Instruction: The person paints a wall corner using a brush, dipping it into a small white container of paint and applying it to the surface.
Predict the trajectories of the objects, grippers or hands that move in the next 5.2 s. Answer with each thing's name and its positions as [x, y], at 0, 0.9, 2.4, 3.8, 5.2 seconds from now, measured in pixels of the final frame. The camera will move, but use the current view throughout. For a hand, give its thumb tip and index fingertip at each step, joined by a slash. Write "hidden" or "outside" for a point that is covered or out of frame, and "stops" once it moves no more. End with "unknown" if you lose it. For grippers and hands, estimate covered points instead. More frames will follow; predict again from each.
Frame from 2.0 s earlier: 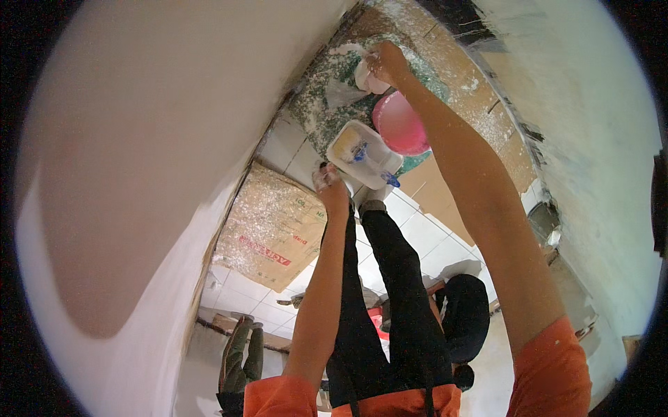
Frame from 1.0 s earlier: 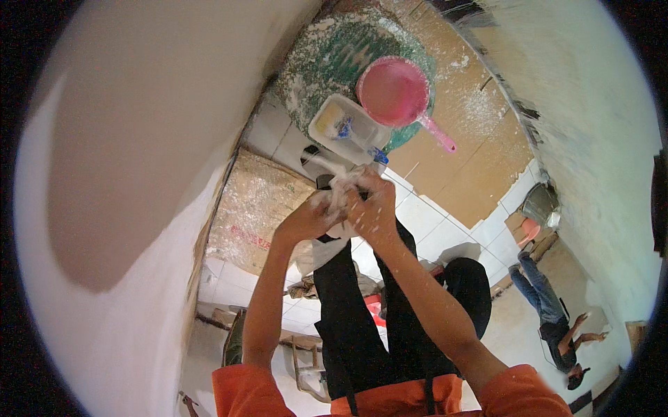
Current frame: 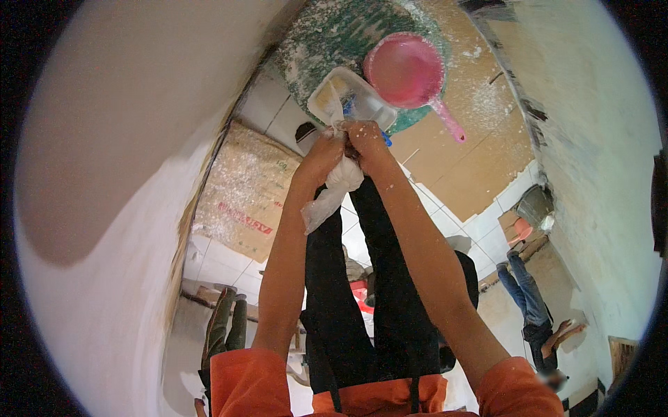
white plastic bag of powder: [341, 177] [340, 181] [336, 178] [355, 171] [340, 176]
left hand: [343, 138]/[351, 140] [341, 143]/[340, 145] [330, 137]/[334, 139] [343, 127]/[350, 126] [348, 124]/[356, 128]
right hand: [340, 135]/[333, 129] [340, 146]/[331, 135] [345, 151]/[333, 134] [342, 140]/[344, 135] [342, 138]/[342, 136]

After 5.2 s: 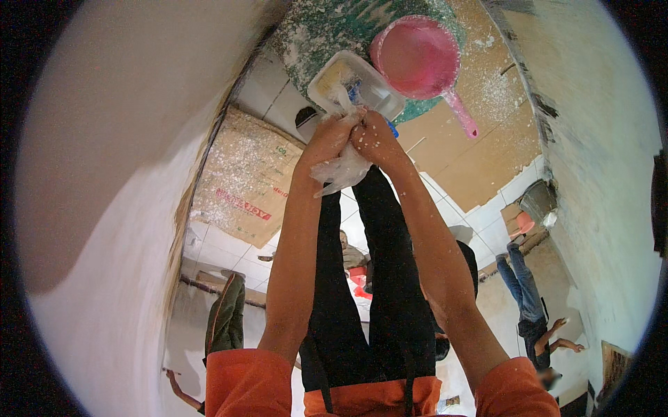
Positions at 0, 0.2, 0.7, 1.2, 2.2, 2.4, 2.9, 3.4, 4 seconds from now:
white plastic bag of powder: [347, 167] [343, 167] [333, 170] [336, 171] [347, 153] [342, 163] [334, 162] [339, 169] [339, 165]
left hand: [358, 112]/[366, 116] [352, 110]/[361, 113] [345, 106]/[352, 113] [340, 90]/[348, 94] [336, 88]/[343, 90] [335, 89]/[342, 91] [333, 90]/[341, 92] [338, 103]/[351, 108] [338, 94]/[349, 94]
right hand: [350, 126]/[350, 123] [344, 127]/[346, 122] [344, 133]/[347, 110] [351, 138]/[356, 142] [346, 134]/[346, 127] [347, 132]/[347, 127] [338, 129]/[339, 111] [336, 122]/[342, 116] [337, 121]/[342, 114]

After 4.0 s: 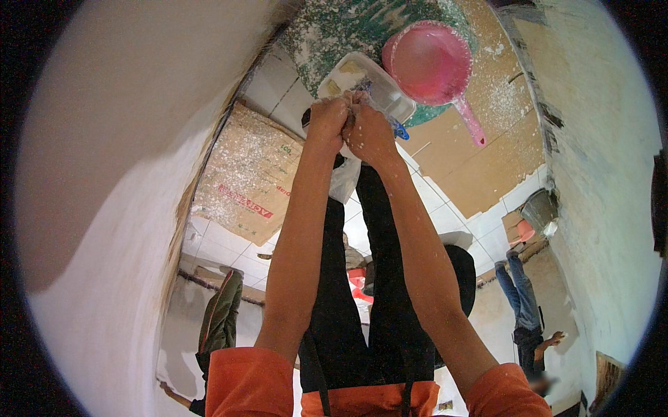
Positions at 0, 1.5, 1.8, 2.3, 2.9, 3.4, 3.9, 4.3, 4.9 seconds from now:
white plastic bag of powder: [347, 167] [357, 163] [365, 161] [366, 164] [366, 176] [364, 170] [369, 169] [373, 169] [366, 167]
left hand: [349, 95]/[360, 96] [357, 113]/[365, 109] [362, 109]/[369, 107] [357, 97]/[361, 99] [356, 93]/[366, 96] [351, 92]/[369, 99] [352, 117]/[373, 128] [356, 117]/[373, 120] [354, 106]/[365, 107]
right hand: [347, 122]/[351, 116] [357, 127]/[357, 114] [357, 120]/[360, 113] [356, 119]/[364, 109] [359, 140]/[370, 136] [367, 133]/[368, 128] [366, 126]/[369, 120] [365, 125]/[368, 118] [360, 136]/[356, 131]

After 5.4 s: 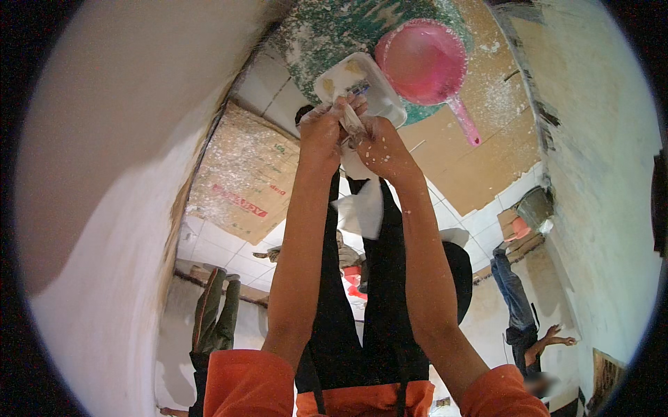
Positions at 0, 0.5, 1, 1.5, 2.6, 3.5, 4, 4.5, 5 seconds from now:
white plastic bag of powder: [357, 167] [363, 176] [359, 176] [361, 186] [340, 196] [364, 12] [369, 8] [391, 2] outside
pink water dipper: [421, 62] [421, 62] [421, 62] [421, 62] [421, 62] [421, 62] [445, 70] [470, 98] [422, 88]
left hand: [345, 98]/[353, 97] [352, 110]/[363, 117] [351, 98]/[360, 100] [352, 93]/[354, 97] [339, 113]/[337, 124] outside [328, 17]/[326, 21] outside [295, 49]/[307, 51]
right hand: [355, 134]/[352, 136] [350, 128]/[356, 122] [350, 131]/[358, 130] [352, 136]/[361, 145] [340, 185]/[348, 176] [468, 108]/[485, 96] [447, 115]/[449, 132] [460, 138]/[455, 154] [433, 138]/[438, 142]

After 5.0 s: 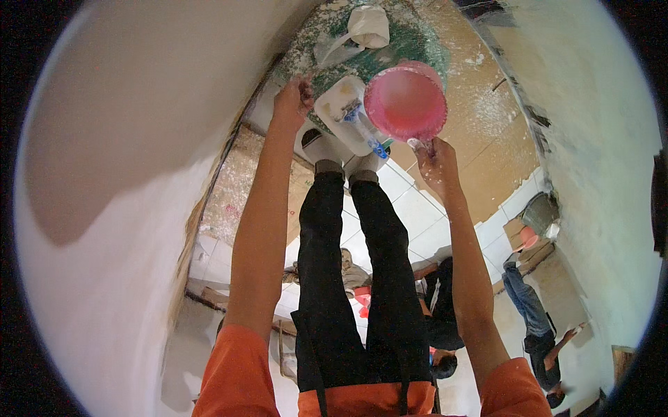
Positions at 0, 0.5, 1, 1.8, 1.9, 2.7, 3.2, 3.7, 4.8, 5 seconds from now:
pink water dipper: [405, 101] [391, 100] [383, 94] [411, 66] [410, 66] [387, 55] stops
white rectangular paint container: [349, 115] [349, 115] [349, 115] [355, 127] [355, 129] [406, 248] hidden hidden outside outside
left hand: [299, 76]/[309, 78] [322, 132]/[323, 131] [333, 123]/[332, 122] [331, 143]/[325, 138] [330, 145]/[326, 139] [297, 300]/[298, 247] unknown
right hand: [419, 143]/[425, 148] [399, 147]/[405, 140] [392, 145]/[401, 139] [431, 93]/[427, 115] [432, 92]/[428, 113] [488, 334]/[483, 304] unknown

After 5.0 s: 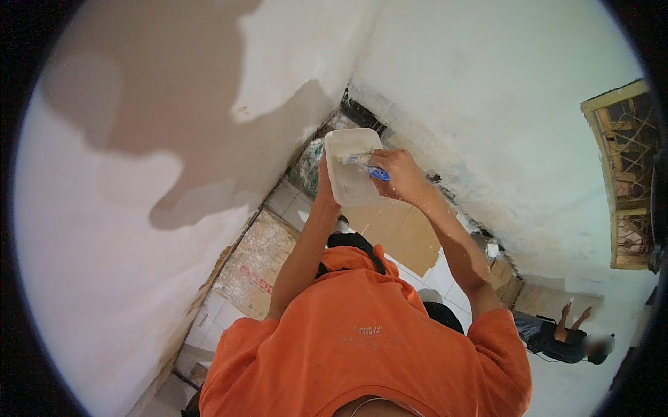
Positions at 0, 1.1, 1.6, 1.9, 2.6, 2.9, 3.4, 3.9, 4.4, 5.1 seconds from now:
white rectangular paint container: [355, 167] [373, 179] [361, 166] [366, 173] [371, 181] [362, 172] [370, 183] [362, 174] [362, 172] [368, 178]
blue-handled paintbrush: [366, 167] [381, 147] [378, 182] [394, 169] [374, 140] [371, 172] [382, 163] [367, 174] [388, 192] [375, 177]
left hand: [326, 152]/[348, 144] [340, 153]/[373, 152] [333, 145]/[357, 136] [335, 150]/[359, 144] [343, 156]/[368, 152] [333, 151]/[359, 145] [341, 157]/[370, 153] [336, 155]/[357, 149] [331, 147]/[358, 142] [338, 151]/[367, 147]
right hand: [380, 177]/[372, 166] [394, 153]/[388, 147] [388, 196]/[375, 176] [403, 177]/[395, 168] [388, 148]/[386, 143] [383, 182]/[378, 171] [390, 172]/[385, 163] [383, 185]/[368, 165] [400, 203]/[392, 192] [390, 184]/[383, 172]

